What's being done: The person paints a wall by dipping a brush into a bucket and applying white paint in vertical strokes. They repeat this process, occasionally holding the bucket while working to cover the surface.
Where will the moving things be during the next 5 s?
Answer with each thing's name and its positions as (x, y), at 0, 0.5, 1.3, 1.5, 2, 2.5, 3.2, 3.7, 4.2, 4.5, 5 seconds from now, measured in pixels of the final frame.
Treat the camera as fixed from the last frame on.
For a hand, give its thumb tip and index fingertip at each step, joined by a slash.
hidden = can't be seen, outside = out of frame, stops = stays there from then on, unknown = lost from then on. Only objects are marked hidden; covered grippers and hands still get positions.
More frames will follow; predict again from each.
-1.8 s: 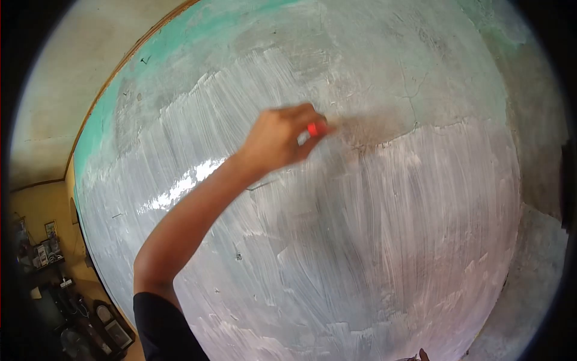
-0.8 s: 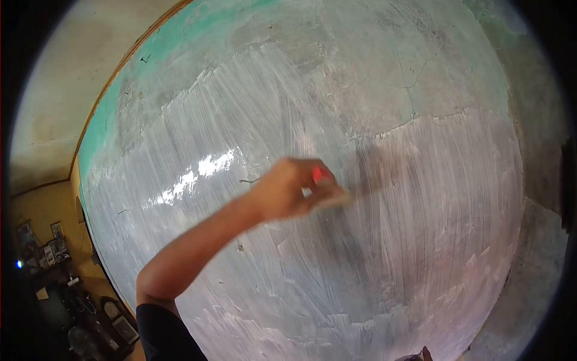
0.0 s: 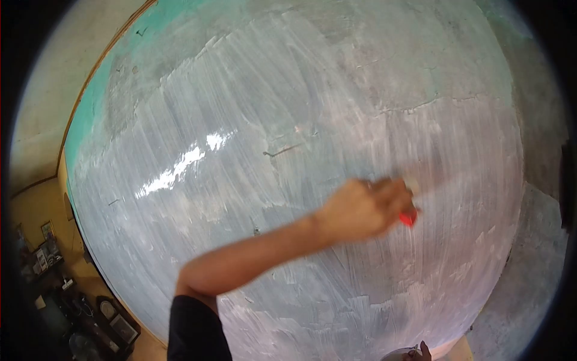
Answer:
paintbrush with red-tipped handle: (406, 206) (355, 360) (377, 332) (391, 329) (407, 322) (407, 324) (403, 320) (416, 305) (413, 203) (379, 48) (354, 10)
small paint bucket with wire handle: (403, 356) outside (421, 342) (424, 337) (423, 331) (425, 328) (426, 329) (436, 321) (444, 322) (444, 329) (447, 325)
left hand: (403, 207)/(401, 197) (352, 343)/(354, 353) (361, 326)/(368, 330) (383, 318)/(386, 326) (413, 313)/(403, 321) (412, 316)/(401, 324) (407, 313)/(400, 320) (415, 315)/(419, 303) (416, 212)/(423, 199) (389, 40)/(374, 36) (366, 5)/(348, 2)
right hand: (425, 342)/(412, 352) (423, 346)/(412, 354) (438, 310)/(428, 319) (438, 301)/(430, 311) (437, 287)/(431, 301) (438, 284)/(432, 298) (439, 285)/(430, 299) (450, 273)/(445, 286) (462, 274)/(457, 285) (459, 285)/(454, 296) (464, 288)/(457, 298)

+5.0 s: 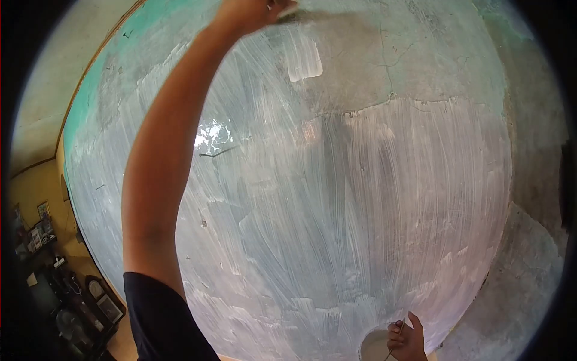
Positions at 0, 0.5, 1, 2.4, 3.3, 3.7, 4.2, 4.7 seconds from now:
paintbrush with red-tipped handle: (281, 11) (304, 79) (252, 1) (361, 129) (286, 55) (260, 92) (241, 38) (299, 138)
small paint bucket with wire handle: (383, 348) (382, 348) (379, 345) (389, 348) (386, 348) (370, 350) (351, 355) outside
left hand: (292, 4)/(276, 3) (311, 80)/(306, 78) outside (357, 130)/(357, 122) (283, 66)/(284, 59) (259, 86)/(262, 83) (238, 46)/(244, 37) (303, 149)/(305, 141)
right hand: (412, 312)/(399, 323) (409, 314)/(399, 325) (408, 321)/(395, 330) (414, 322)/(404, 331) (412, 329)/(402, 337) (399, 330)/(386, 338) (380, 339)/(367, 346) (386, 339)/(373, 346)

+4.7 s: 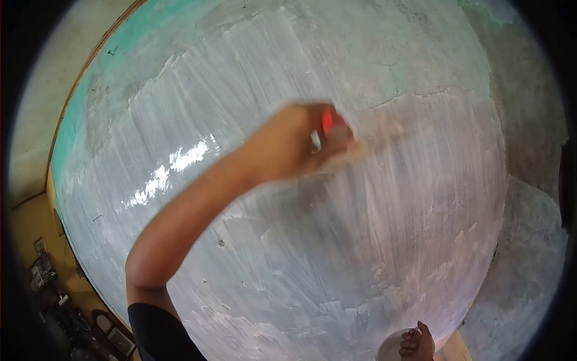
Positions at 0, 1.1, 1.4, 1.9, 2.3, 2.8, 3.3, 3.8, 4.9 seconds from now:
paintbrush with red-tipped handle: (338, 140) (397, 179) (403, 306) (399, 355) (396, 348) (394, 341) (394, 339) (396, 339) (390, 330)
small paint bucket with wire handle: (401, 349) (451, 325) (446, 343) (433, 352) (417, 351) (409, 347) (408, 343) (410, 341) (408, 336)
left hand: (344, 150)/(344, 142) (400, 194)/(406, 178) (404, 304)/(402, 301) (395, 346)/(394, 353) (400, 344)/(395, 344) (396, 339)/(393, 338) (396, 336)/(392, 335) (397, 336)/(393, 336) (390, 335)/(389, 331)
right hand: (422, 321)/(413, 331) (456, 303)/(454, 312) (451, 317)/(448, 327) (436, 333)/(429, 342) (428, 328)/(421, 337) (422, 320)/(414, 330) (420, 312)/(412, 324) (422, 310)/(415, 323) (422, 303)/(417, 313)

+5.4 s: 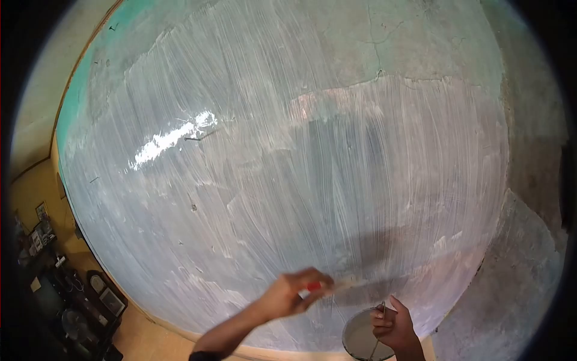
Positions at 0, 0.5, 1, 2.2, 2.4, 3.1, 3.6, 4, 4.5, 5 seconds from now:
paintbrush with red-tipped handle: (329, 286) (352, 21) outside (336, 5) (379, 92) outside (365, 57) outside (410, 109) outside
small paint bucket with wire handle: (370, 336) (375, 335) (389, 327) (388, 326) (391, 322) hidden hidden hidden hidden hidden
left hand: (326, 292)/(328, 286) (364, 11)/(347, 5) outside (325, 9)/(335, 3) (371, 97)/(376, 88) outside (356, 50)/(366, 44) outside (403, 105)/(410, 98) outside
right hand: (392, 297)/(385, 308) (398, 301)/(390, 313) (409, 299)/(402, 308) (406, 307)/(400, 317) (404, 306)/(398, 317) (402, 309)/(394, 320) (398, 318)/(390, 327) (395, 322)/(390, 330) (401, 319)/(395, 330) (394, 327)/(389, 337)

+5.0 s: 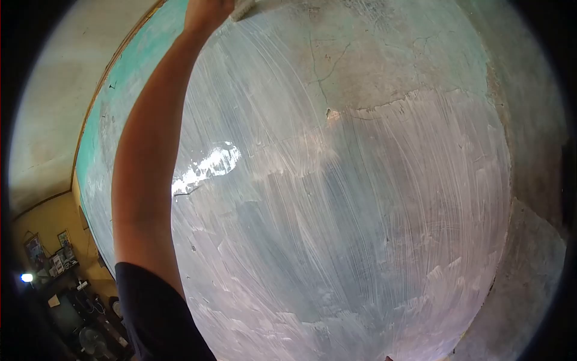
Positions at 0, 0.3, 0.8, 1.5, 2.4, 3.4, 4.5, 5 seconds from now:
paintbrush with red-tipped handle: (239, 9) (315, 85) (247, 45) (308, 265) outside (411, 351) (409, 330) (404, 327)
small paint bucket with wire handle: hidden hidden hidden hidden outside (426, 358) (416, 346) (413, 341)
left hand: outside (307, 89)/(313, 84) (239, 35)/(239, 30) (312, 286)/(312, 281) (312, 359)/(313, 360) (415, 350)/(412, 349) (409, 334)/(407, 329) (402, 334)/(401, 328)
right hand: (386, 358)/outside outside outside outside outside (446, 325)/(434, 338) (438, 304)/(427, 317) (440, 299)/(429, 311)

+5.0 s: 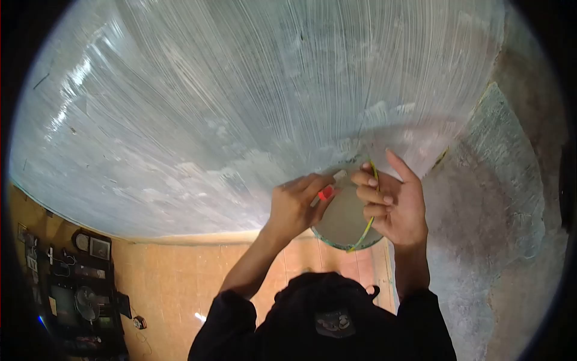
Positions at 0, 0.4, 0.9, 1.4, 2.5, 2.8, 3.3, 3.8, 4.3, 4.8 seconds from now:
small paint bucket with wire handle: (349, 212) (356, 227) (371, 220) (378, 215) (352, 215) (347, 201) (365, 191) (379, 204) (395, 205) (389, 203)
left hand: (331, 193)/(329, 184) (314, 184)/(314, 172) unknown
right hand: (391, 153)/(374, 168) (388, 147)/(376, 169) (408, 156)/(396, 173) (415, 165)/(405, 180) (391, 169)/(378, 185) (385, 158)/(370, 171) (402, 159)/(391, 174) (416, 177)/(405, 191) (421, 184)/(412, 201) (417, 183)/(409, 199)

